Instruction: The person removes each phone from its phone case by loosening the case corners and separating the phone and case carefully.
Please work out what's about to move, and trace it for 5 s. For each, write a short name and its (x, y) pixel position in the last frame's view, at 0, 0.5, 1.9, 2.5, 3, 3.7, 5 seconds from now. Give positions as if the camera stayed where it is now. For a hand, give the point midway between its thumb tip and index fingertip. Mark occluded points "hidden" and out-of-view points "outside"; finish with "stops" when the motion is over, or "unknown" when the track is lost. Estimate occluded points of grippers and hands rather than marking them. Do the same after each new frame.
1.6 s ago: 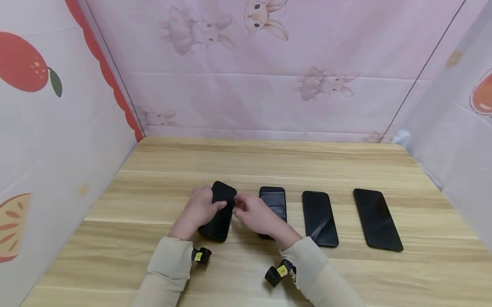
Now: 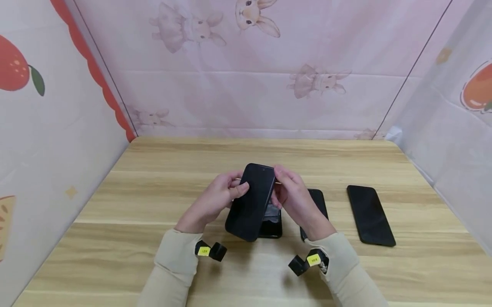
pink-edged smartphone: (251, 202) (252, 198) (241, 172) (241, 172) (243, 173) (246, 177) (267, 162)
black phone case: (251, 202) (251, 198) (241, 172) (241, 173) (243, 173) (244, 178) (223, 183)
left hand: (250, 182) (247, 179) (232, 167) (231, 168) (233, 167) (238, 173) (213, 176)
right hand: (268, 173) (264, 169) (247, 188) (247, 188) (254, 179) (252, 187) (274, 166)

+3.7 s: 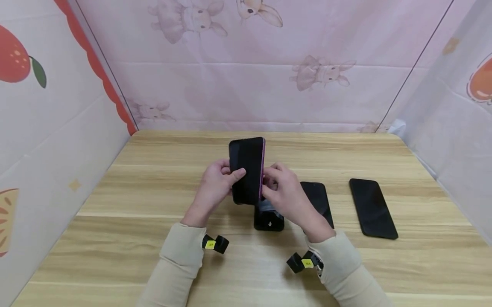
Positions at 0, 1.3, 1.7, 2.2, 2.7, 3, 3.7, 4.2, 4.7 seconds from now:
pink-edged smartphone: (248, 171) (266, 152) (271, 152) (273, 155) (272, 156) (272, 158) (273, 159) (281, 159) (281, 159)
black phone case: (246, 171) (222, 173) (214, 188) (212, 195) (210, 197) (210, 198) (214, 202) (212, 196) (212, 196)
left hand: (240, 167) (214, 169) (207, 180) (206, 189) (203, 192) (201, 193) (218, 182) (244, 181) (253, 188)
right hand: (253, 180) (275, 159) (279, 158) (280, 160) (280, 160) (280, 163) (283, 164) (278, 174) (272, 198)

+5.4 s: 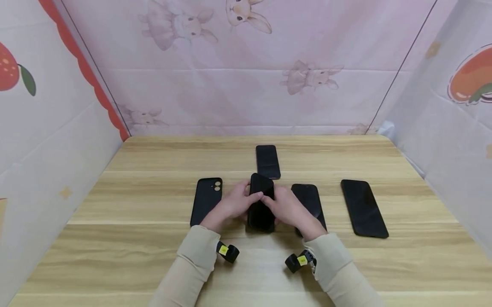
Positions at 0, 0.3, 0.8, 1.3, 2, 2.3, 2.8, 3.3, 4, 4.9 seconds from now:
black smartphone: (261, 203) (258, 196) (265, 199) (265, 198) (252, 183) (249, 177) (252, 171) (250, 173) (249, 170) (257, 170)
black phone case: (261, 203) (258, 196) (265, 199) (265, 198) (252, 183) (249, 177) (252, 171) (250, 173) (251, 170) (257, 170)
left hand: (256, 187) (253, 181) (262, 181) (259, 174) (247, 166) (240, 162) (242, 166) (241, 168) (241, 167) (247, 169)
right hand: (259, 196) (267, 177) (276, 168) (280, 164) (262, 184) (255, 194) (255, 188) (253, 191) (255, 187) (265, 171)

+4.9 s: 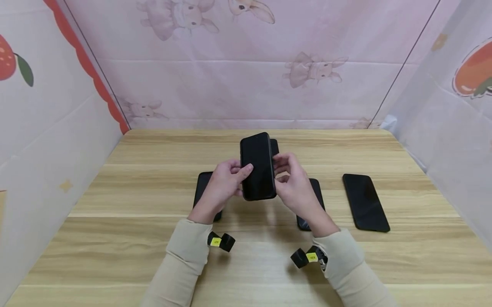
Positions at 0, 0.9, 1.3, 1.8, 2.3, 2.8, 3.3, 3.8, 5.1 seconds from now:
black smartphone: (258, 166) (263, 170) (270, 167) (293, 158) (298, 155) (299, 155) (297, 157) (300, 149) (300, 149)
black phone case: (258, 166) (264, 170) (269, 169) (257, 173) (252, 184) (250, 191) (249, 191) (255, 181) (255, 181)
left hand: (249, 165) (249, 167) (251, 168) (243, 171) (241, 183) (240, 186) (236, 186) (243, 181) (287, 190)
right hand: (267, 168) (269, 173) (276, 173) (298, 165) (305, 159) (306, 160) (303, 160) (310, 160) (308, 192)

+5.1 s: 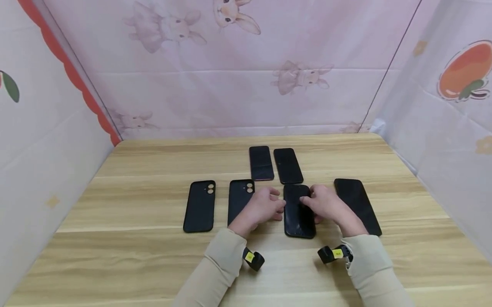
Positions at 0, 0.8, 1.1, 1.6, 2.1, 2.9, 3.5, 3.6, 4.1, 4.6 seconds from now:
silver-edged smartphone: (299, 211) (288, 205) (283, 205) stops
black phone case: (299, 211) (288, 205) (283, 205) stops
left hand: (280, 197) (282, 192) (275, 190) (276, 190) (274, 188) (279, 186) stops
right hand: (300, 198) (293, 184) (290, 179) (288, 175) (291, 173) (294, 171) (295, 166) (295, 166) (296, 165) (293, 169)

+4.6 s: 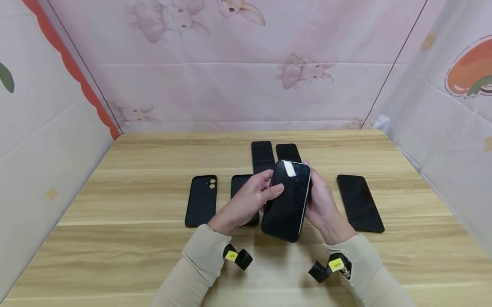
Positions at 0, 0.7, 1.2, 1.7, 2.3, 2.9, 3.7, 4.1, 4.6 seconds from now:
silver-edged smartphone: (287, 201) (271, 181) (267, 175) (267, 176) (265, 175) (262, 171) (268, 174) stops
black phone case: (287, 201) (271, 181) (267, 175) stops
left hand: (281, 182) (263, 168) (257, 166) (255, 168) (254, 165) (252, 163) (256, 168) stops
right hand: (298, 166) (278, 187) (271, 186) (271, 190) (270, 184) (268, 184) (271, 188) (276, 179) (279, 187)

